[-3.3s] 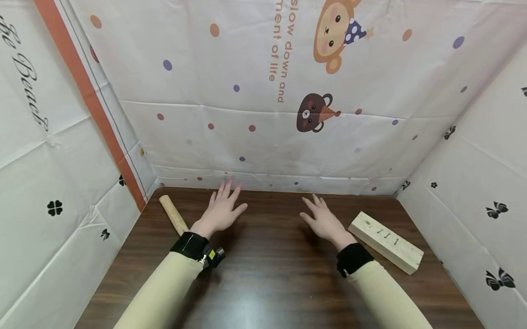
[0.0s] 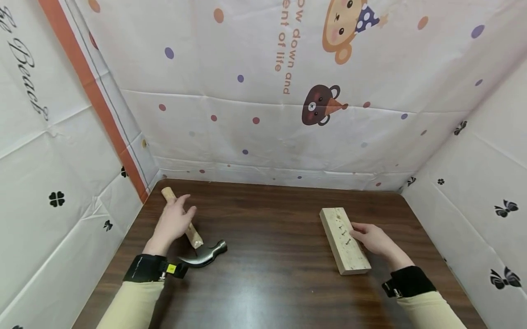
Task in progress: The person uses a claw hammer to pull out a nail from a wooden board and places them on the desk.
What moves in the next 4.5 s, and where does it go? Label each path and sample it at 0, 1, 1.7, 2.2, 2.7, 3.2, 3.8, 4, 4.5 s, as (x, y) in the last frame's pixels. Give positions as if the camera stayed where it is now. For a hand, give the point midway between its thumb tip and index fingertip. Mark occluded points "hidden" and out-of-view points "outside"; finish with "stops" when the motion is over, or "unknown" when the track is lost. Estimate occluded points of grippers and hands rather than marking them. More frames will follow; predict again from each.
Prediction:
claw hammer with wooden handle: (190, 230) (190, 231) (190, 231) (191, 226) (196, 225) (236, 216) (278, 213) (284, 215) (289, 218)
wooden block: (344, 240) (305, 239) (301, 238) (296, 239) stops
small metal nail: (348, 241) (306, 239) (301, 238) stops
small metal nail: (343, 233) (303, 231) (297, 230) stops
left hand: (190, 202) (182, 223) (184, 225) (189, 213) (199, 203) (242, 198) (273, 203) (279, 206) (294, 218)
right hand: (355, 229) (313, 226) (310, 222) (319, 212) (304, 206) (268, 191) (274, 184) (280, 184) (287, 188)

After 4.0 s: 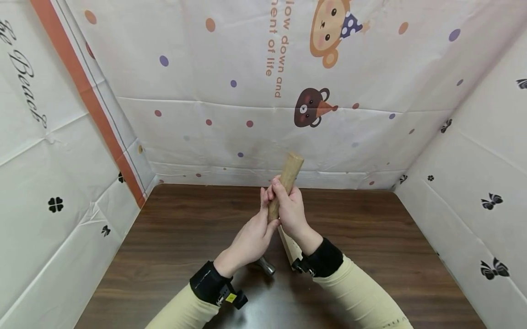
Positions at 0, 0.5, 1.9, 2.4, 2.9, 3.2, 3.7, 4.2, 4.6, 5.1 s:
claw hammer with wooden handle: (274, 210) (280, 214) (319, 216) (313, 213) (307, 211) (308, 210) (308, 207) (307, 208) (309, 208) (320, 214)
left hand: (273, 206) (288, 217) (286, 210) (285, 210) unknown
right hand: (274, 183) (280, 187) (312, 177) (306, 175) (295, 171) (296, 170) (299, 169) (299, 170) (302, 173) (322, 181)

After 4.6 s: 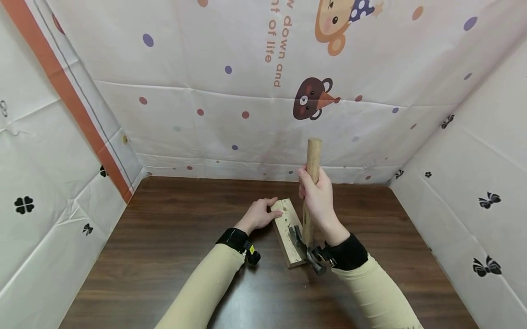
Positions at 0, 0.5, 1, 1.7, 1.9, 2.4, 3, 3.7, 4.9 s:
claw hammer with wooden handle: (310, 208) (321, 215) (328, 225) (340, 238) (340, 239) (340, 236) (342, 233) (339, 233) (334, 237)
small metal nail: hidden (297, 234) (298, 235) (300, 236) (299, 236) (301, 232) (297, 226) (291, 224) (223, 208)
left hand: (282, 205) (281, 206) (281, 206) (281, 205) (281, 205) (280, 204) (296, 223) (294, 228) (224, 211)
right hand: (303, 170) (325, 180) (339, 194) (363, 217) (362, 217) (362, 215) (369, 211) (368, 213) (358, 213)

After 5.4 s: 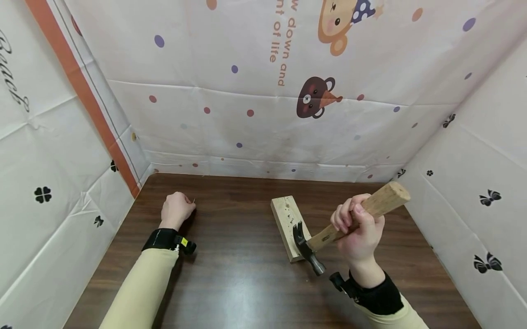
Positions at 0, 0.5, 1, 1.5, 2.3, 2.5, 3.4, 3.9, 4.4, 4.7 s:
claw hammer with wooden handle: (334, 232) (333, 233) (334, 233) (335, 232) (324, 214) (320, 209) (307, 198) (302, 196) stops
left hand: (190, 210) (191, 212) (192, 212) (193, 209) (244, 189) (263, 193) (282, 202) stops
right hand: (356, 208) (356, 210) (357, 210) (357, 209) (332, 184) (325, 177) (299, 163) (292, 160) stops

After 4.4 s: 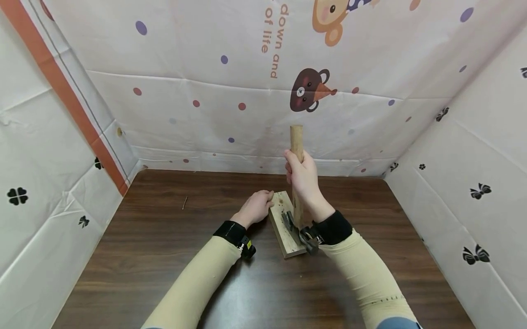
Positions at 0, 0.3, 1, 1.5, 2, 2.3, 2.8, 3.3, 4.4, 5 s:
claw hammer with wooden handle: (298, 190) (298, 190) (302, 192) (307, 196) (311, 202) (314, 206) (321, 211) (328, 223) stops
left hand: (275, 198) (275, 197) (275, 197) (275, 197) (275, 197) (275, 197) (275, 197) (275, 197) (289, 218) (287, 220)
right hand: (289, 155) (289, 155) (294, 157) (302, 161) (310, 173) (319, 179) (329, 188) (345, 204) (349, 204) (349, 207)

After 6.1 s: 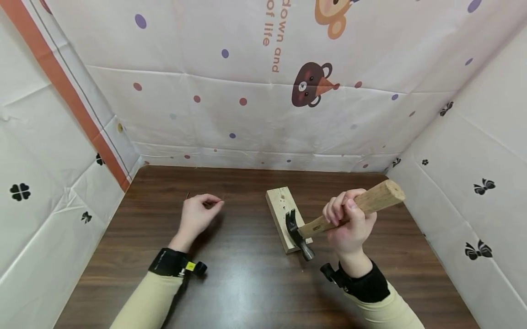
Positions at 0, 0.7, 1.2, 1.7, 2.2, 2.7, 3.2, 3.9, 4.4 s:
claw hammer with wooden handle: (328, 220) (326, 221) (327, 221) (327, 222) (326, 222) (325, 222) (316, 206) (299, 185) (295, 183)
small metal nail: (223, 202) (191, 198) stops
left hand: (221, 203) (187, 205) (187, 202) (187, 202) (186, 201) (184, 194) (224, 186) (277, 193) (278, 194)
right hand: (349, 202) (347, 203) (346, 203) (346, 204) (346, 204) (345, 203) (321, 174) (291, 149) (285, 147)

